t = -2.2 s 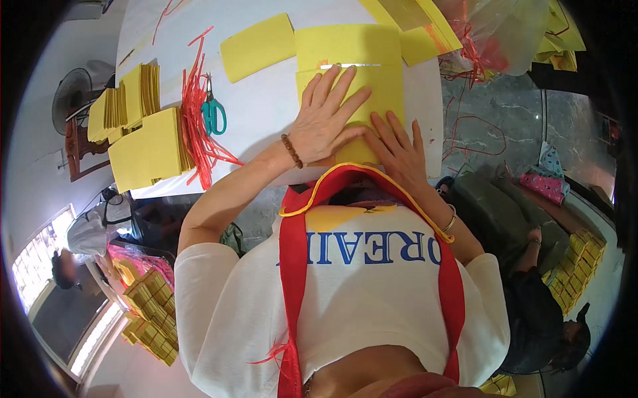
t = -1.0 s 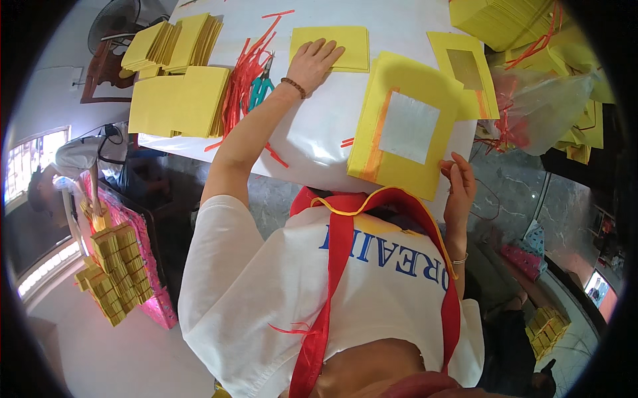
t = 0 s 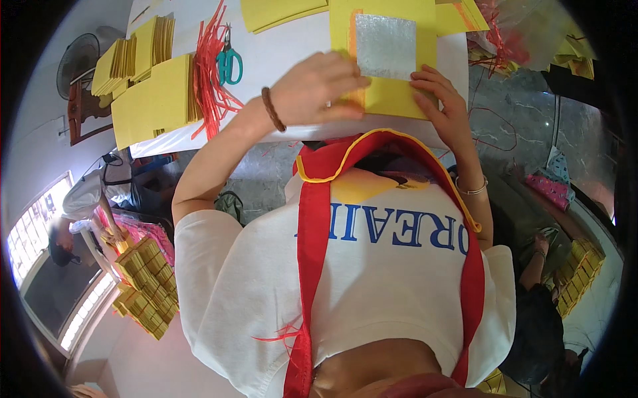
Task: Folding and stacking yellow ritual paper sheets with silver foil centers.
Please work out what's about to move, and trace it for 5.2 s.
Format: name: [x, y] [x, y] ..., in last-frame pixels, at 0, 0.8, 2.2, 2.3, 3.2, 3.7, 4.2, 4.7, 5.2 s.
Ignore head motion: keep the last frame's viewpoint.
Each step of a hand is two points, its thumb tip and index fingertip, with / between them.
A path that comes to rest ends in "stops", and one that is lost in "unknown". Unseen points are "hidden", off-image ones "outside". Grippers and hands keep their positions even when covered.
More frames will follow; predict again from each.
left hand: [354, 100]/[366, 83] [347, 85]/[348, 83] [347, 81]/[347, 85] [347, 80]/[349, 84] [338, 89]/[340, 80] [340, 56]/[342, 60] [331, 46]/[321, 41] [387, 86]/[405, 58] [389, 94]/[402, 61]
right hand: [417, 96]/[414, 85] [437, 91]/[418, 77] [422, 98]/[423, 67] [420, 93]/[420, 70] [420, 108]/[419, 93] [418, 78]/[424, 57] [417, 76]/[423, 56] [415, 74]/[422, 54] [391, 121]/[399, 87]

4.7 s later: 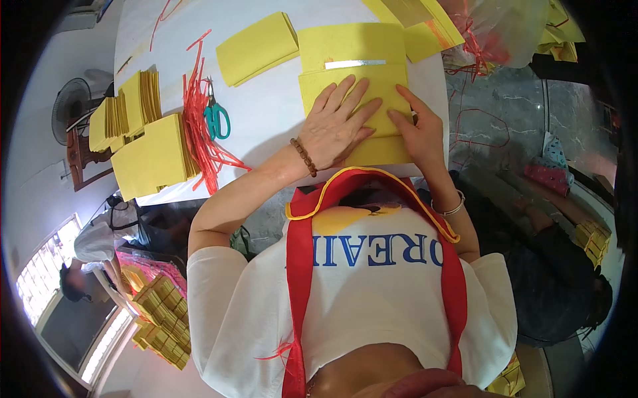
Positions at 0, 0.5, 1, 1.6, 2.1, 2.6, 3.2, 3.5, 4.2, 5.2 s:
yellow foil-centered paper bunch: [355, 101] [355, 102] [357, 99] [255, 46] stops
left hand: [366, 129]/[380, 100] [368, 137]/[377, 104] [357, 123]/[368, 96] [258, 58]/[259, 38] [272, 70]/[266, 46] [264, 52]/[265, 42] [337, 159]/[340, 138] [329, 135]/[329, 130] [326, 127]/[328, 129] [323, 149]/[332, 109]
right hand: [392, 112]/[397, 89] [373, 162]/[378, 127] [421, 141]/[413, 106] [435, 126]/[419, 104] [427, 126]/[414, 108] [411, 127]/[407, 107] [412, 119]/[401, 108] [427, 113]/[403, 106] [428, 111]/[405, 100] [407, 117]/[402, 105]

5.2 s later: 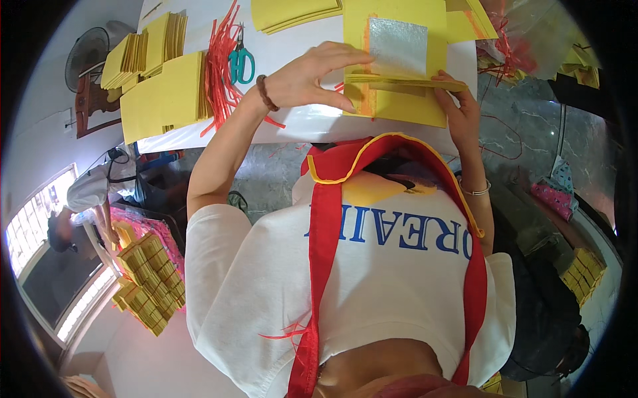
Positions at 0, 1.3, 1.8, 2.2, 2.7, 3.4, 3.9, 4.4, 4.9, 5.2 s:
yellow foil-centered paper bunch: [397, 48] [397, 67] [396, 68] [395, 67] [394, 71] [396, 66] outside outside stops
left hand: [355, 99]/[370, 63] [356, 73]/[342, 38] [358, 71]/[337, 37] [380, 64]/[388, 29] [407, 100]/[410, 61] [395, 102]/[412, 79] [333, 16]/outside [291, 14]/outside [296, 26]/[305, 1] [294, 30]/outside
right hand: [439, 90]/[436, 79] [431, 99]/[434, 75] [429, 96]/[433, 75] [428, 96]/[433, 76] [426, 108]/[440, 83] [414, 124]/[413, 99] [473, 223]/[502, 237] unknown

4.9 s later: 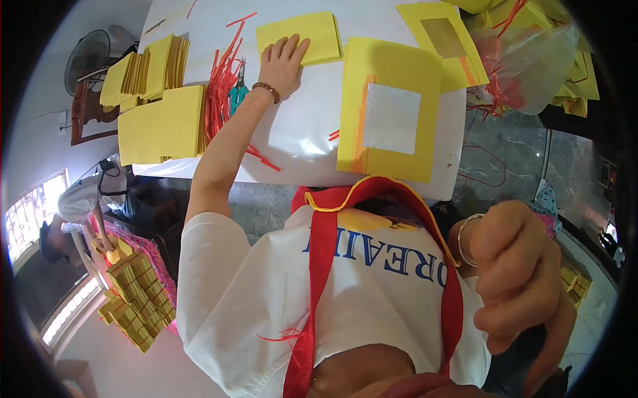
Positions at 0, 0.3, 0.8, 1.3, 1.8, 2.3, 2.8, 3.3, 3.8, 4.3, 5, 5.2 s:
yellow foil-centered paper bunch: [391, 117] [391, 117] [391, 117] [390, 120] [388, 112] [387, 111] [390, 109] [391, 151] [395, 128] [394, 112] stops
left hand: [296, 65]/[308, 41] [294, 69]/[306, 39] [334, 110]/[345, 89] [357, 157]/[362, 143] [352, 136]/[353, 136] [353, 134]/[352, 136] [347, 133]/[363, 104] [336, 156]/[364, 143] [355, 136]/[353, 126] [356, 115]/[357, 113] [364, 105]/[361, 79] [403, 137]/[414, 108]
right hand: [486, 366]/[515, 382] [503, 385]/[496, 395] [419, 157]/[418, 141] [435, 141]/[416, 139] [440, 140]/[419, 129] [433, 145]/[420, 126] [424, 140]/[420, 128] [416, 167]/[417, 151] [417, 153]/[415, 140] [418, 133]/[427, 109] stops

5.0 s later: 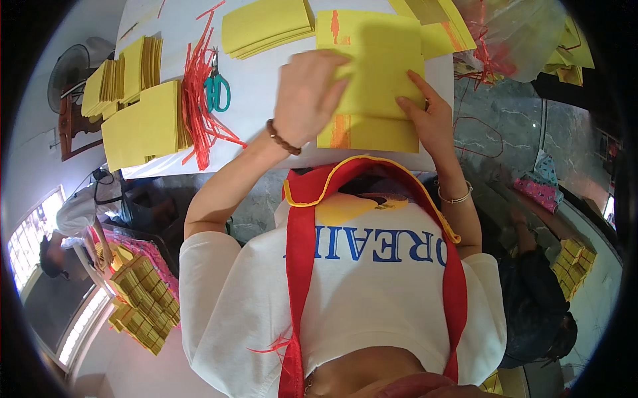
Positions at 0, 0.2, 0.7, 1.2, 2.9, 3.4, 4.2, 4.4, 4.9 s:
yellow foil-centered paper bunch: [371, 83] [371, 83] [372, 80] [373, 82] [262, 21] [261, 42] stops
left hand: [339, 77]/[331, 50] [386, 107]/[394, 75] [382, 112]/[386, 79] [370, 119]/[384, 94] [268, 46]/[274, 20] [274, 56]/[281, 21] [336, 127]/[337, 118] [338, 121]/[337, 118] [336, 116]/[334, 117]
right hand: [400, 99]/[408, 75] [400, 99]/[407, 76] [385, 139]/[394, 105] [381, 144]/[387, 109] [415, 122]/[415, 103] [408, 122]/[410, 103] [426, 112]/[406, 111] [433, 110]/[406, 109] [431, 111]/[408, 102]

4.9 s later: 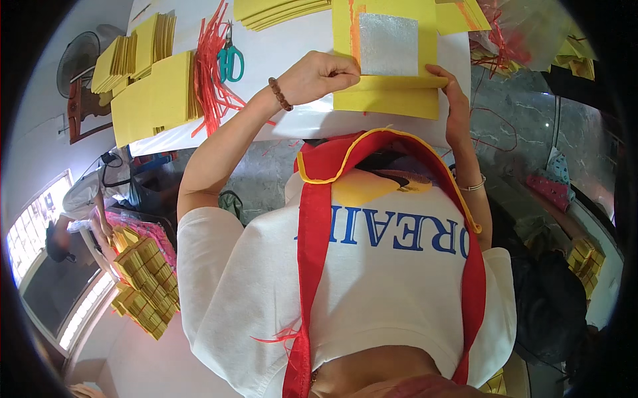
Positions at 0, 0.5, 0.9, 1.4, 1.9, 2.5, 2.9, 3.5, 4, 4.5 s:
yellow foil-centered paper bunch: [388, 45] [388, 45] [387, 45] [388, 43] [388, 45] [388, 44] [388, 44] [389, 43] [390, 79] [395, 64]
left hand: [354, 80]/[351, 83] [358, 86]/[371, 74] [354, 118]/[373, 88] [357, 81]/[363, 73] [354, 102]/[375, 87] [353, 114]/[373, 91] [353, 92]/[359, 84] [347, 72]/[354, 36] [343, 104]/[361, 93] [351, 73]/[350, 67]
right hand: [451, 81]/[427, 73] [426, 86]/[424, 75] [427, 84]/[426, 71] [436, 91]/[431, 77] [430, 81]/[427, 72] [430, 81]/[428, 70] [434, 94]/[433, 70] [431, 81]/[429, 68] [424, 118]/[425, 100] [422, 85]/[423, 71]

